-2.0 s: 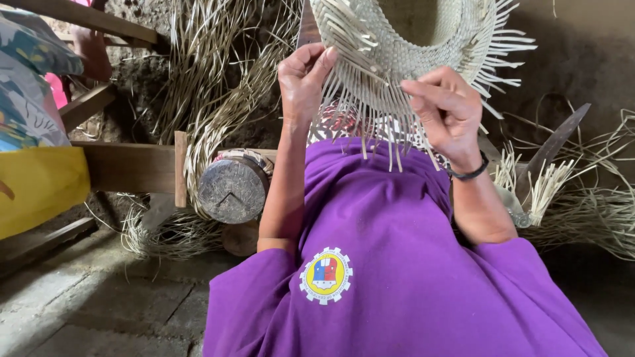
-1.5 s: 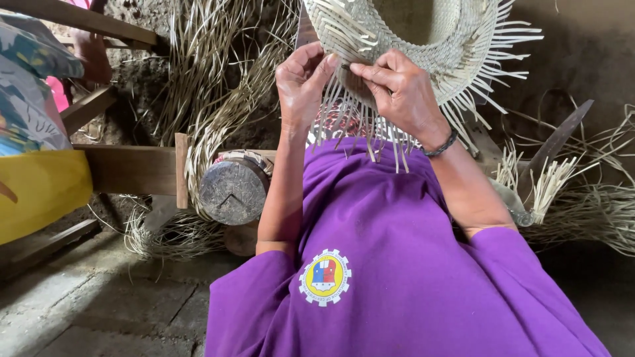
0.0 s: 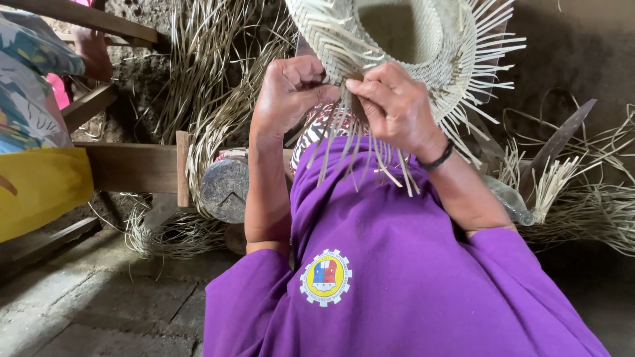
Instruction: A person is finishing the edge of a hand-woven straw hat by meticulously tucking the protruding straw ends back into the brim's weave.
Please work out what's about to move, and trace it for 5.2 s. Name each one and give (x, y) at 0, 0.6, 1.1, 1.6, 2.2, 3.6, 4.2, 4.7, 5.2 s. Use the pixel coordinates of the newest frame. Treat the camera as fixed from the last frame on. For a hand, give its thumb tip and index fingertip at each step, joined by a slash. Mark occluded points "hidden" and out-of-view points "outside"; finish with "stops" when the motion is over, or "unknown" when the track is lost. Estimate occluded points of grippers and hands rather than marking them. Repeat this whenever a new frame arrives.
left hand: (338, 93)/(302, 95) (322, 84)/(327, 75) (328, 81)/(328, 76) (331, 79)/(332, 75) (335, 74)/(333, 68) (331, 66)/(333, 63) (342, 82)/(334, 56) (338, 74)/(339, 63) (343, 80)/(330, 59)
right hand: (357, 90)/(350, 85) (353, 82)/(350, 81) (353, 83)/(352, 84) (349, 82)/(350, 80) (347, 78)/(343, 73) (363, 85)/(347, 73) (362, 81)/(350, 73) (362, 81)/(355, 73) (358, 77)/(357, 77)

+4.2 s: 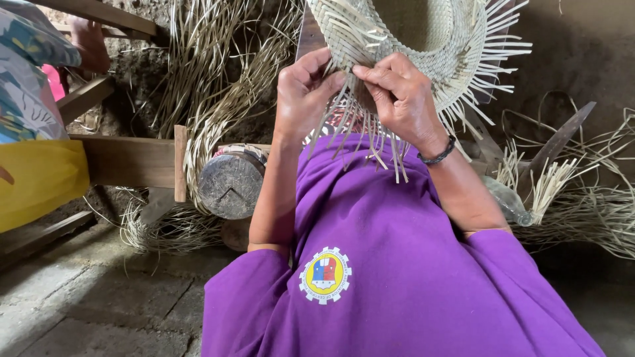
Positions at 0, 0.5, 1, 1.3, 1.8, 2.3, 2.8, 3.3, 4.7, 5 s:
left hand: (347, 78)/(339, 53) (342, 70)/(344, 59) (348, 77)/(335, 55) (339, 81)/(340, 70) (336, 79)/(338, 70) (341, 80)/(344, 76) (343, 72)/(345, 80) (346, 68)/(345, 66) (342, 63)/(341, 60) (341, 68)/(338, 61)
right hand: (367, 78)/(355, 70) (367, 79)/(360, 70) (363, 74)/(362, 74) (362, 74)/(362, 76) (364, 78)/(364, 79) (361, 79)/(362, 76) (354, 77)/(356, 74) (359, 77)/(356, 72) (377, 80)/(356, 68) (367, 78)/(358, 71)

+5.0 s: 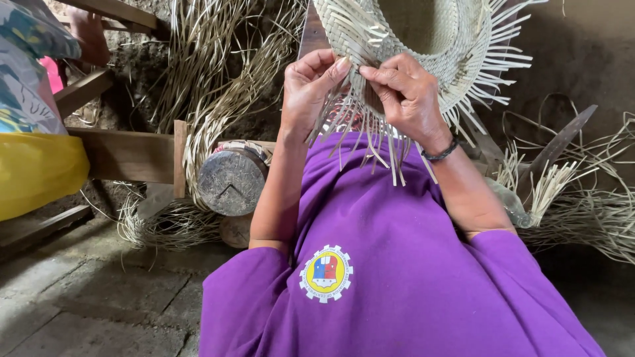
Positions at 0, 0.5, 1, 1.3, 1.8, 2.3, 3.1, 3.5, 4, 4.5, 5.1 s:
left hand: (346, 66)/(343, 59) (351, 84)/(340, 86) (348, 80)/(330, 91) (340, 87)/(341, 78) (335, 82)/(339, 66) (329, 80)/(339, 76) (336, 64)/(313, 64) (331, 62)/(338, 70) (317, 59)/(322, 75) (328, 62)/(332, 66) (326, 65)/(319, 53)
right hand: (371, 77)/(363, 70) (387, 82)/(360, 76) (363, 77)/(362, 77) (361, 80)/(361, 80) (366, 80)/(366, 80) (364, 81)/(365, 81) (359, 77)/(360, 74) (340, 71)/(340, 71) (355, 90)/(329, 69) (405, 99)/(380, 83) (366, 83)/(343, 72)

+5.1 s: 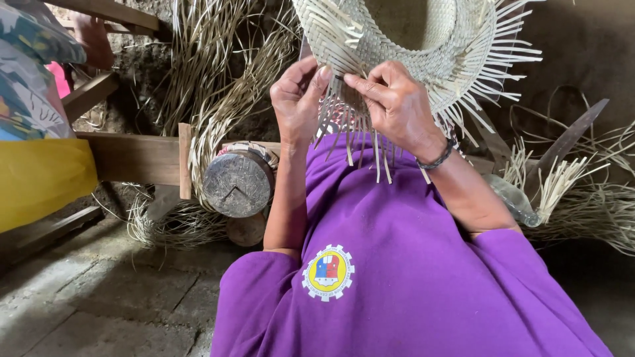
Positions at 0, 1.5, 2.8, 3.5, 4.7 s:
left hand: (326, 71)/(320, 58) (342, 95)/(332, 89) (333, 96)/(340, 91) (328, 84)/(332, 77) (338, 75)/(338, 68)
right hand: (368, 87)/(344, 77) (363, 90)/(354, 85) (356, 83)/(355, 81) (358, 86)/(359, 85) (346, 79)/(346, 77)

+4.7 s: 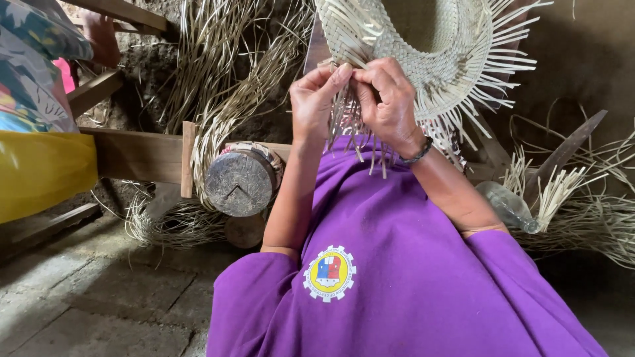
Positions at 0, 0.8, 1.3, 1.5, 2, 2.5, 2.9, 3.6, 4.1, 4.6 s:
left hand: (347, 73)/(347, 67) (337, 64)/(332, 56) (335, 61)/(341, 63) (339, 63)/(339, 76) (335, 62)/(330, 72) (341, 71)/(335, 60) (352, 82)/(325, 93) (358, 93)/(330, 95) (342, 86)/(349, 78) (335, 81)/(343, 70)
right hand: (355, 77)/(355, 75) (405, 101)/(370, 73) (412, 92)/(387, 76) (408, 97)/(404, 85) (369, 83)/(353, 72) (371, 84)/(358, 73) (374, 87)/(363, 75) (379, 84)/(367, 81) (371, 80)/(370, 79) (371, 80)/(372, 78)

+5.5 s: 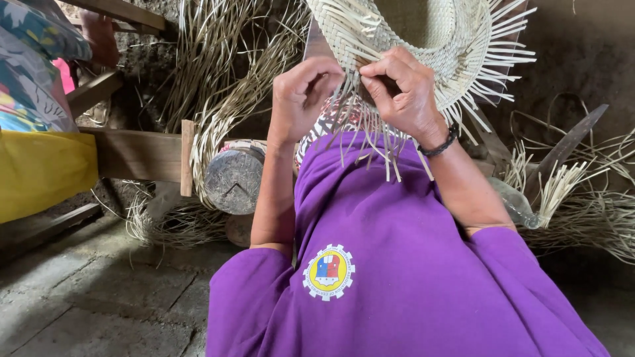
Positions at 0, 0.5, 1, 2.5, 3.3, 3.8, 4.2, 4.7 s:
left hand: (338, 75)/(342, 72) (344, 72)/(344, 67) (342, 70)/(340, 61) (350, 92)/(346, 92) (330, 88)/(340, 77) (329, 83)/(332, 77) (340, 84)/(335, 77) (334, 66)/(317, 58)
right hand: (365, 74)/(364, 72) (354, 75)/(350, 70) (431, 103)/(394, 84) (379, 85)/(361, 80) (361, 80)/(362, 78) (360, 79)/(362, 80) (362, 82)/(363, 81) (360, 74)/(360, 73)

